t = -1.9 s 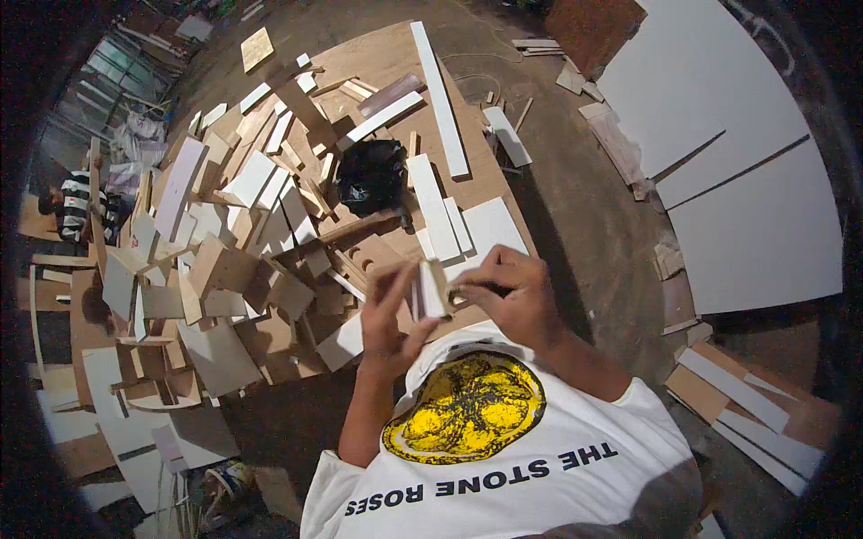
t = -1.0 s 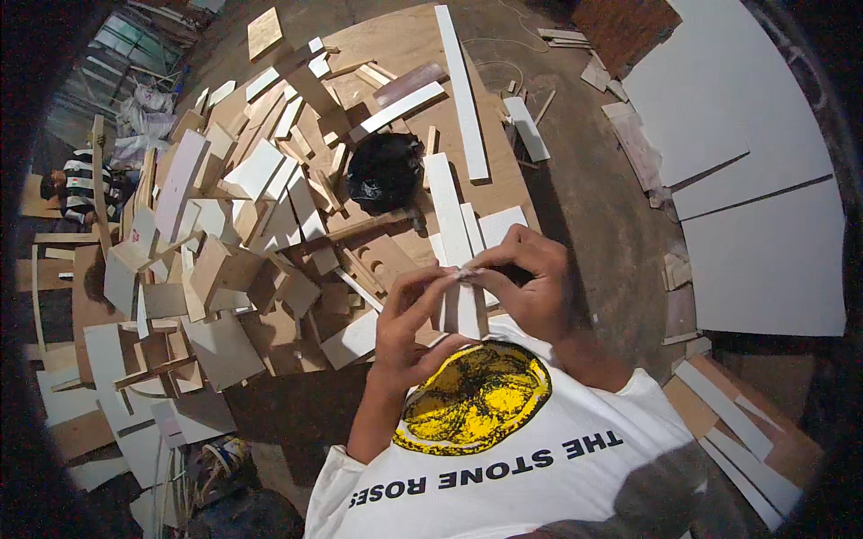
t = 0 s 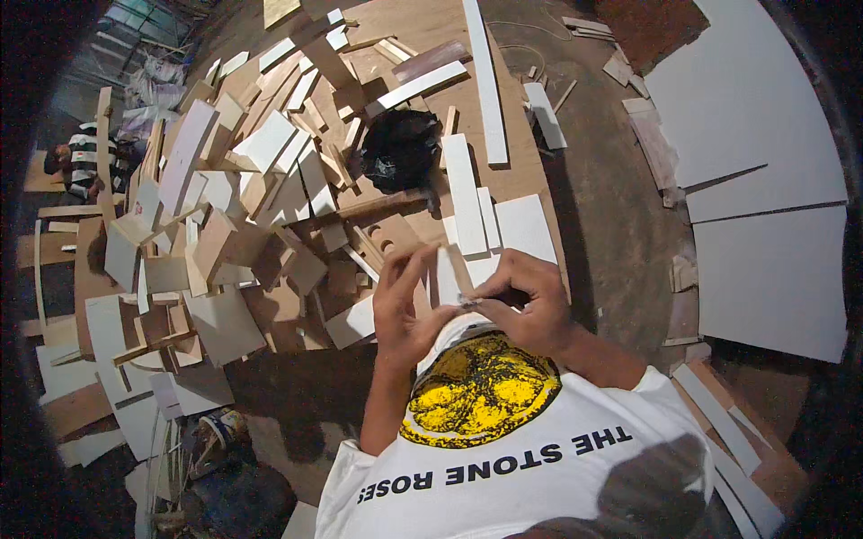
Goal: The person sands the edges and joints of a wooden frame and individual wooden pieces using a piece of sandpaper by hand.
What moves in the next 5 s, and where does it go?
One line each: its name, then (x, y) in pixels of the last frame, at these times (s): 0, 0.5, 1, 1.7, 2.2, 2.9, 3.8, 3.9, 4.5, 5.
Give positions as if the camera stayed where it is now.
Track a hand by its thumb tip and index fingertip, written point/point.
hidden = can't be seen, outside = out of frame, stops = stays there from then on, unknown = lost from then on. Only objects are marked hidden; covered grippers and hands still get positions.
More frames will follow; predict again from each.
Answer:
small white-faced wooden block: (450, 275) (427, 279) (444, 264) (463, 266) (470, 282) (468, 272) (465, 286) (467, 287) (463, 328) (447, 343)
folded sandpaper: (468, 302) (458, 304) (481, 276) (522, 262) (495, 267) (488, 259) (547, 269) (547, 270) (477, 302) (442, 337)
left hand: (468, 311)/(432, 246) (459, 304)/(413, 243) (435, 262)/(423, 221) (484, 323)/(441, 234) (480, 325)/(452, 249) (475, 298)/(443, 239) (478, 315)/(453, 255) (480, 315)/(455, 255) (485, 356)/(450, 297) (459, 365)/(421, 319)
right hand: (475, 305)/(480, 296) (466, 306)/(469, 295) (470, 294)/(470, 236) (470, 317)/(471, 250) (504, 276)/(501, 261) (487, 280)/(486, 257) (493, 283)/(486, 250) (496, 281)/(487, 252) (492, 306)/(482, 295) (456, 343)/(442, 333)

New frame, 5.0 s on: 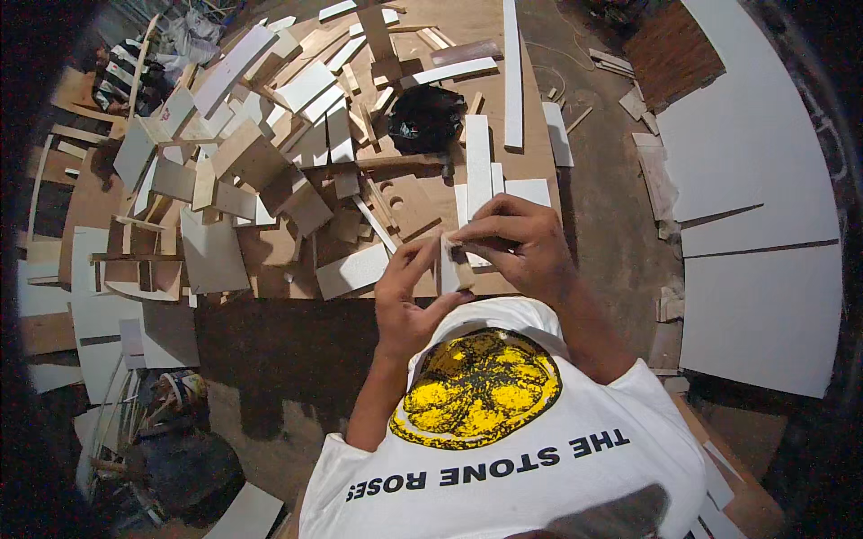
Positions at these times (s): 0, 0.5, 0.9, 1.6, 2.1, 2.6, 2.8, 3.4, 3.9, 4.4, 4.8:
small white-faced wooden block: (454, 265) (409, 252) (339, 215) (384, 226) (374, 228) (416, 245) (447, 248) (537, 227) (538, 171) (528, 163) (533, 163)
folded sandpaper: (456, 244) (431, 263) (380, 288) (428, 235) (435, 236) (451, 251) (477, 250) (562, 227) (552, 181) (533, 158) (523, 138)
left hand: (462, 293)/(434, 234) (435, 287)/(402, 226) (371, 255)/(336, 198) (386, 232)/(404, 214) (383, 270)/(381, 215) (421, 269)/(415, 228) (444, 271)/(442, 225) (530, 241)/(517, 215) (533, 192)/(518, 170) (508, 159)/(500, 146) (510, 144)/(501, 139)
right hand: (468, 255)/(458, 236) (447, 262)/(436, 247) (402, 282)/(386, 272) (385, 269)/(409, 198) (382, 263)/(406, 208) (437, 258)/(442, 242) (459, 262)/(469, 249) (536, 232)/(547, 225) (538, 182)/(545, 177) (526, 160)/(530, 153) (516, 141)/(524, 148)

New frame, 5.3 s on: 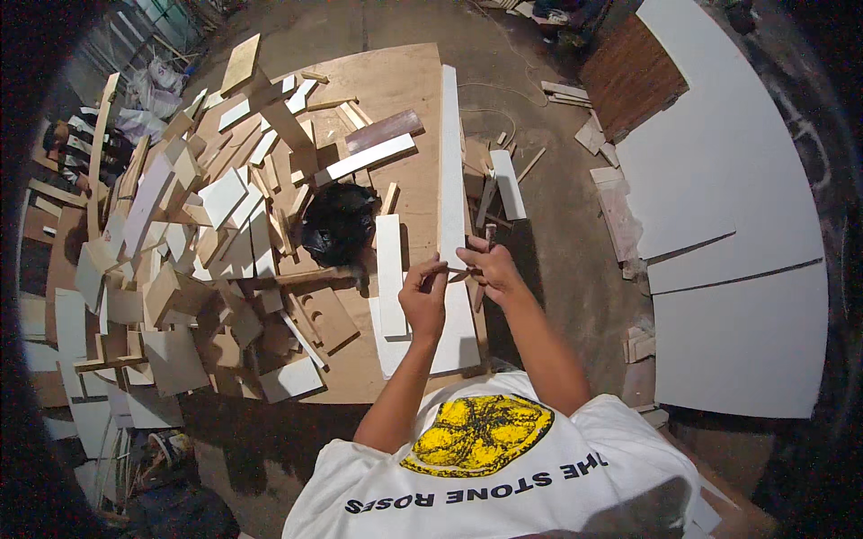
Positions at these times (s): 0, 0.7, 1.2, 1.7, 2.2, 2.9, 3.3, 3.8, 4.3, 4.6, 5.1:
folded sandpaper: (488, 236) (426, 327) (372, 363) (330, 354) (312, 341) (272, 381) (273, 373) (274, 354) (271, 368) (274, 357) (288, 330)
long white-faced wooden strip: (450, 164) (366, 250) (273, 316) (264, 330) (254, 331) (240, 339) (235, 337) (234, 336) (235, 342) (237, 343) (250, 338)
left hand: (447, 271)/(443, 263) (398, 374)/(366, 375) (287, 416)/(228, 404) (252, 415)/(228, 412) (254, 419)/(239, 409) (253, 422)/(246, 414) (253, 422)/(242, 412) (254, 422)/(243, 413) (256, 425)/(247, 420) (258, 428)/(247, 422) (265, 431)/(247, 418)
right hand: (460, 252)/(458, 245) (389, 349)/(396, 327) (345, 367)/(349, 319) (315, 347)/(301, 314) (315, 354)/(309, 339) (280, 381)/(278, 373) (275, 368)/(274, 361) (274, 361)/(273, 352) (271, 366)/(275, 355) (275, 359)/(279, 349) (287, 338)/(291, 329)

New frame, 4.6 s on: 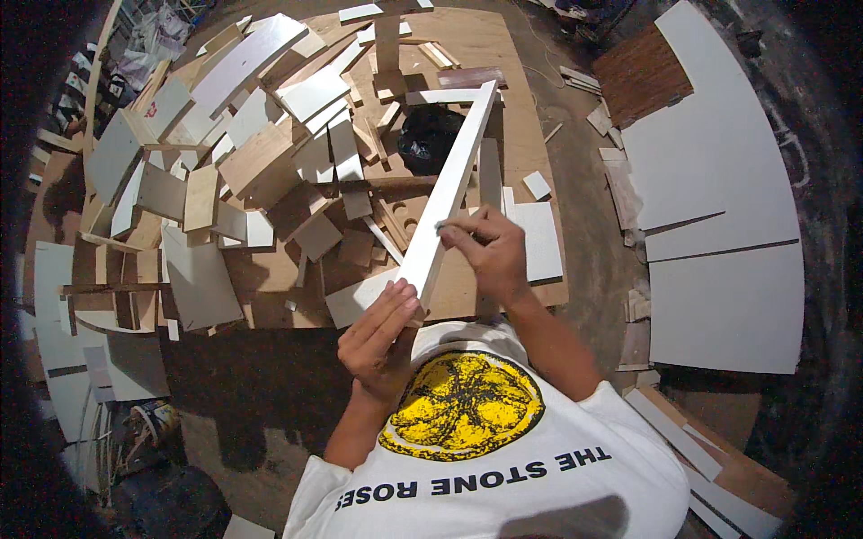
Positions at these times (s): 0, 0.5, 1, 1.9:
folded sandpaper: (442, 226) (455, 202) (443, 233) (473, 286)
long white-faced wooden strip: (452, 185) (455, 185) (452, 199) (479, 215)
left hand: (420, 315)/(420, 300) (405, 330)/(402, 304) (423, 318)/(407, 293) (459, 329)/(451, 319)
right hand: (449, 226)/(449, 218) (453, 210)/(456, 202) (450, 238)/(451, 226) (472, 302)/(474, 291)

